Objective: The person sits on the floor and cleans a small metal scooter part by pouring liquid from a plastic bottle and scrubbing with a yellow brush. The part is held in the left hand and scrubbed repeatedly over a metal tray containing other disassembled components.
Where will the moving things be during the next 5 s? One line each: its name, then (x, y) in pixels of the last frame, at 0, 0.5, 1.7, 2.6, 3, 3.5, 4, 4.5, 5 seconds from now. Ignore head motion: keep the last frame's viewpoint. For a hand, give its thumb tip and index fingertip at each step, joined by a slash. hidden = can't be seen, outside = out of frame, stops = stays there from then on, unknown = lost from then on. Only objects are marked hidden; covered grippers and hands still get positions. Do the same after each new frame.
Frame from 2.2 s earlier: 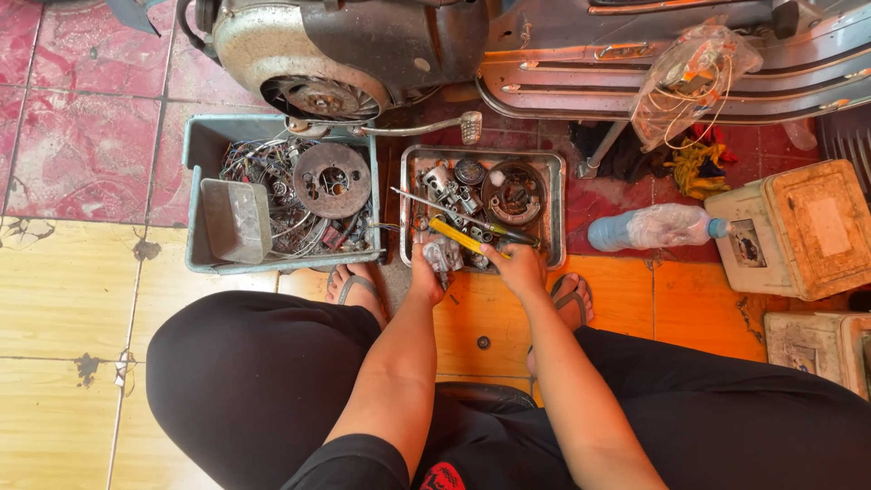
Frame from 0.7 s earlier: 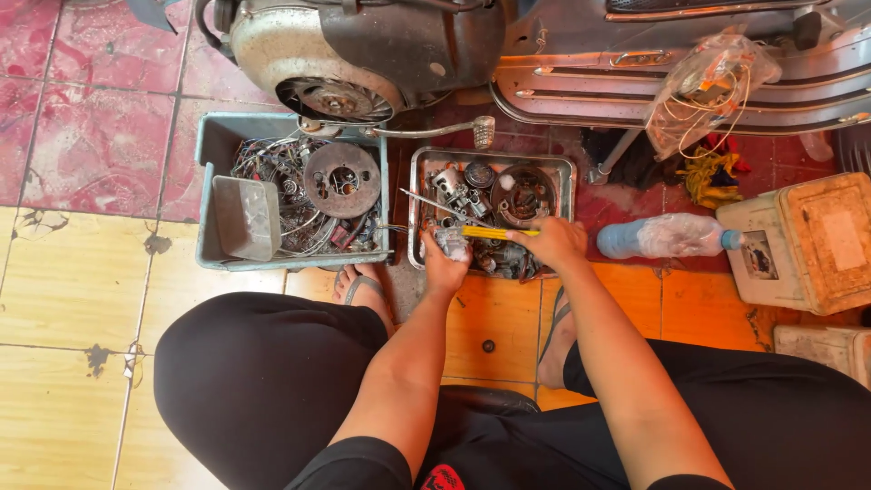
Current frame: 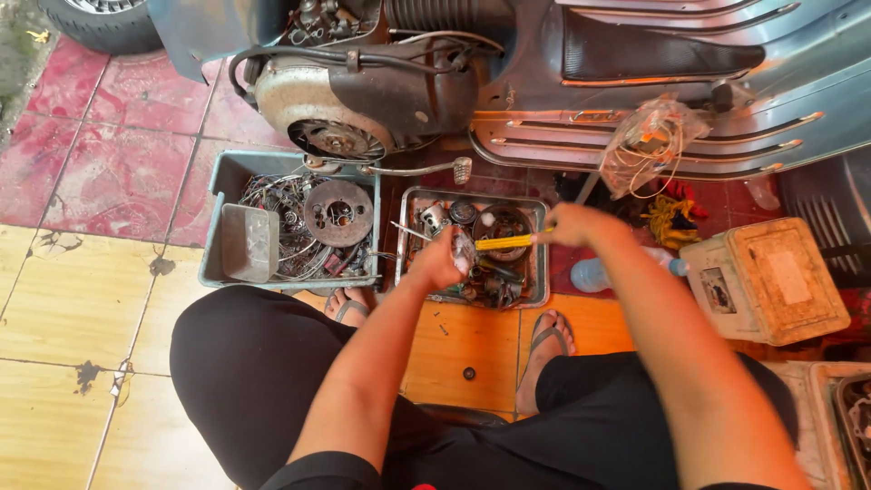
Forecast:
yellow scrub brush: (531, 240) (569, 171) (536, 180) (573, 169) (568, 140) (565, 160) (579, 114) (613, 105) (583, 109)
small metal carburetor body: (463, 252) (479, 192) (478, 210) (497, 137) (492, 150) (493, 152) (535, 183) (542, 136) (539, 181)
left hand: (468, 264)/(457, 240) (477, 204)/(482, 165) (474, 223)/(479, 191) (510, 152)/(492, 102) (515, 180)/(486, 134) (513, 179)/(492, 131) (517, 196)/(556, 134) (508, 136)/(518, 132) (498, 119)/(549, 153)
right hand: (530, 239)/(550, 241) (585, 187)/(575, 163) (533, 188)/(542, 173) (571, 182)/(582, 195) (569, 162)/(577, 165) (565, 167)/(572, 175) (543, 150)/(557, 155) (577, 122)/(587, 130) (549, 159)/(567, 154)

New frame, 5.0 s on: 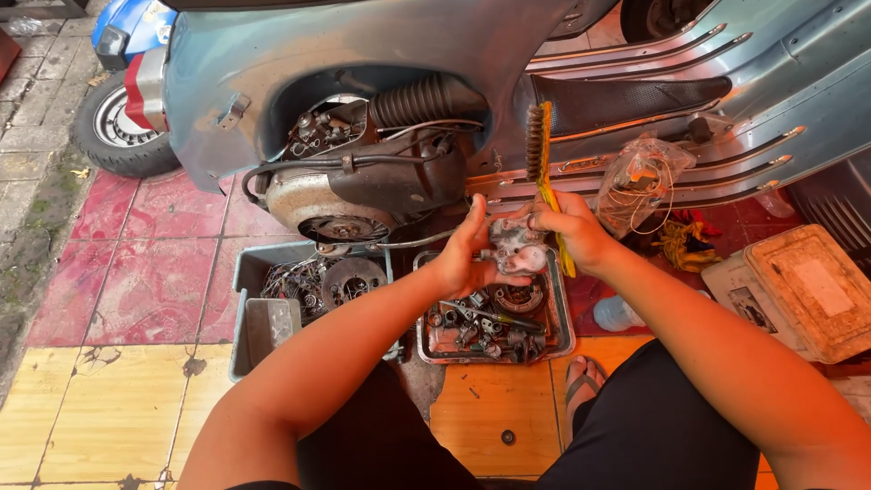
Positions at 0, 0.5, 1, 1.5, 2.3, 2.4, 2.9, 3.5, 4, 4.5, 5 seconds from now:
yellow scrub brush: (544, 184) (574, 175) (549, 171) (510, 214) (529, 222) (548, 205) (576, 205) (581, 193) (570, 199) (574, 205) (587, 193)
small metal carburetor body: (517, 246) (513, 187) (491, 192) (463, 192) (456, 187) (462, 196) (490, 242) (496, 248) (498, 248) (499, 247) (492, 220)
left hand: (474, 197)/(528, 218) (502, 195)/(510, 196) (483, 209)/(483, 195) (460, 209)/(452, 183) (450, 202)/(444, 178) (448, 208)/(452, 180) (470, 253)/(481, 224) (476, 257)/(488, 227) (485, 260)/(489, 229) (481, 257)/(491, 227) (480, 237)/(481, 212)
right hand: (521, 228)/(536, 222) (539, 191)/(551, 188) (512, 204)/(530, 201) (519, 240)/(511, 199) (550, 248)/(535, 227) (555, 223)/(552, 195) (580, 214)/(576, 201) (577, 199)/(589, 187) (567, 205)/(581, 192) (569, 210)/(582, 201) (586, 201)/(592, 198)

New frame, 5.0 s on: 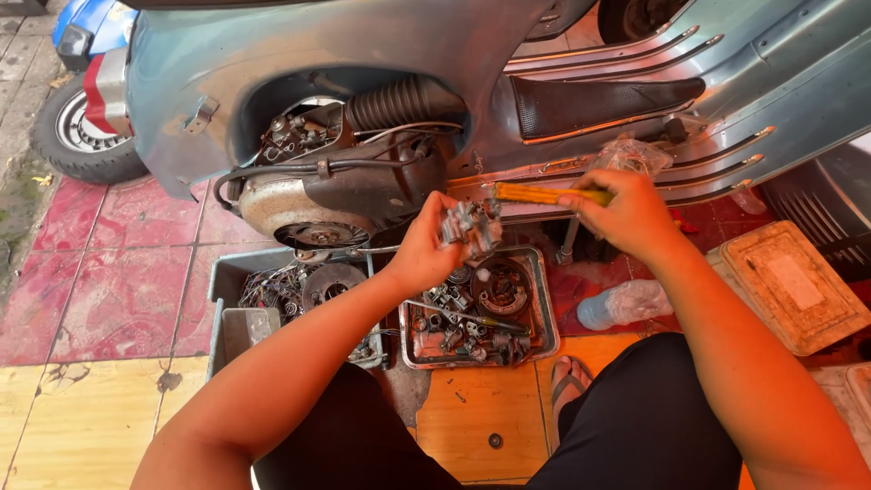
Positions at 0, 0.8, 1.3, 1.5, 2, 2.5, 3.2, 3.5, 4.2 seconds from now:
yellow scrub brush: (565, 196) (557, 210) (549, 207) (574, 197) (560, 201) (545, 207) (491, 229) (524, 191) (533, 188)
small metal carburetor body: (471, 225) (464, 227) (464, 224) (462, 221) (465, 221) (469, 224) (446, 206) (465, 219) (493, 246)
left hand: (458, 242)/(459, 217) (455, 239)/(449, 217) (458, 236)/(449, 214) (448, 235)/(442, 214) (454, 234)/(445, 211) (460, 240)/(458, 213) (433, 190)/(435, 191) (446, 201)/(461, 214) (492, 212)/(493, 224)
right hand: (565, 204)/(570, 200) (557, 216)/(572, 206) (550, 219)/(566, 209) (573, 205)/(590, 193) (562, 205)/(574, 204) (544, 220)/(556, 208) (501, 242)/(493, 217) (491, 231)/(520, 217) (511, 209)/(525, 214)

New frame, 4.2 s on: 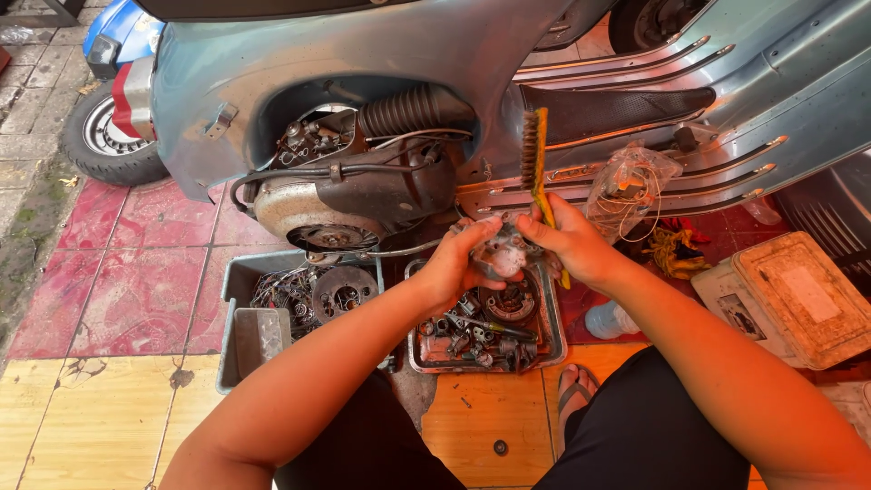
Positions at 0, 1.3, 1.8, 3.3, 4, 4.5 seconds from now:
yellow scrub brush: (540, 195) (540, 220) (539, 227) (571, 201) (504, 236) (504, 226)
small metal carburetor body: (499, 250) (447, 213) (448, 215) (447, 218) (446, 218) (459, 224)
left hand: (499, 218)/(500, 229) (412, 190)/(411, 211) (418, 200)/(436, 202) (420, 206)/(443, 191) (424, 218)/(437, 195) (444, 231)/(460, 208)
right hand: (518, 215)/(532, 220) (550, 226)/(545, 212) (537, 234)/(537, 240) (572, 215)/(565, 212) (515, 258)/(501, 246) (516, 246)/(499, 229)

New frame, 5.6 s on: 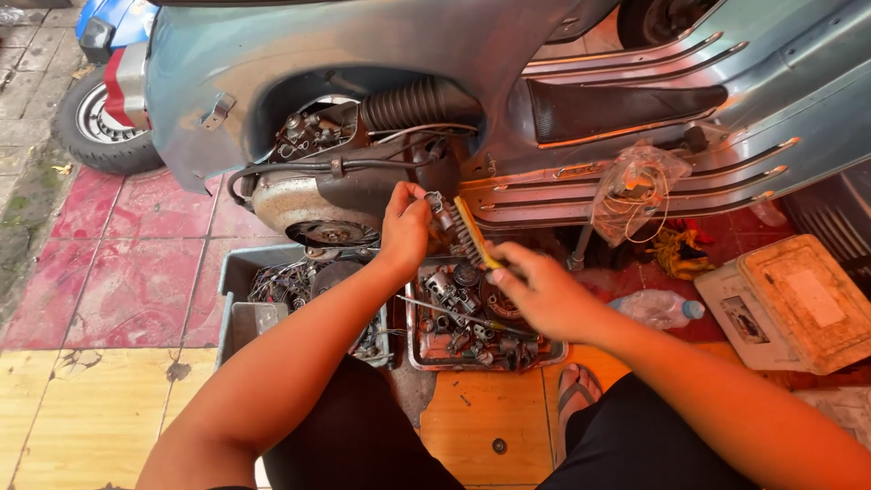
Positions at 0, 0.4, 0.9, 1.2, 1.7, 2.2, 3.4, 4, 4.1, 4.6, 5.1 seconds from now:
yellow scrub brush: (486, 259) (547, 220) (538, 243) (535, 245) (556, 218) (530, 248) (556, 234) (568, 225) (561, 223) (577, 211) (585, 211)
small metal carburetor body: (444, 220) (450, 236) (466, 254) (464, 256) (466, 254) (469, 253) (469, 246) (459, 227) (459, 226) (465, 247) (461, 240)
left hand: (422, 210)/(429, 201) (432, 228)/(453, 207) (449, 243)/(471, 226) (454, 247)/(479, 229) (446, 239)/(466, 225) (455, 245)/(480, 229) (452, 236)/(465, 221) (434, 219)/(441, 200) (436, 225)/(449, 200) (440, 241)/(463, 216) (434, 237)/(456, 210)
right hand: (500, 273)/(482, 256) (553, 230)/(548, 210) (533, 247)/(543, 234) (529, 252)/(538, 240) (548, 226)/(563, 214) (525, 251)/(535, 240) (553, 242)/(559, 241) (565, 230)/(569, 224) (558, 229)/(556, 228) (575, 220)/(583, 206) (581, 222)/(588, 208)

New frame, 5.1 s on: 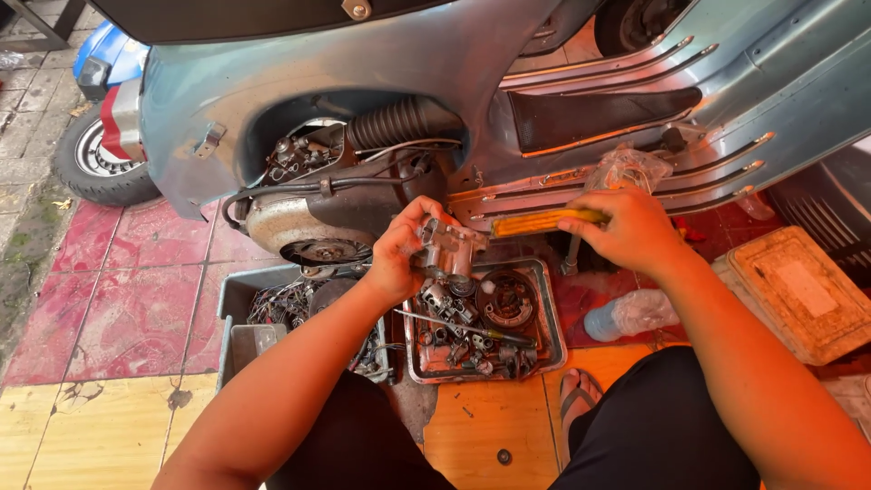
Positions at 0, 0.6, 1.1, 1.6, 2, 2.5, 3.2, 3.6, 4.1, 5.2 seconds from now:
yellow scrub brush: (565, 216) (557, 224) (514, 225) (544, 207) (544, 231) (517, 237) (528, 240) (530, 231) (541, 223) (544, 223)
small metal carburetor body: (446, 249) (452, 243) (479, 268) (480, 239) (478, 241) (458, 247) (448, 233) (450, 240) (459, 245) (457, 258)
left hand: (421, 247)/(441, 220) (425, 241)/(440, 212) (459, 275)/(480, 244) (442, 208)/(462, 197) (453, 215)/(468, 215) (430, 207)/(447, 209) (424, 200)/(422, 201) (430, 200)/(426, 207) (435, 197)/(435, 208) (438, 205)/(467, 237)
right hand: (562, 227)/(568, 213) (551, 223)/(555, 237) (489, 237)/(495, 252) (510, 230)/(536, 232) (486, 243)/(516, 249) (509, 237)/(537, 248) (521, 247)/(549, 231) (518, 237)/(542, 232) (529, 227)/(549, 228) (531, 224)/(551, 228)

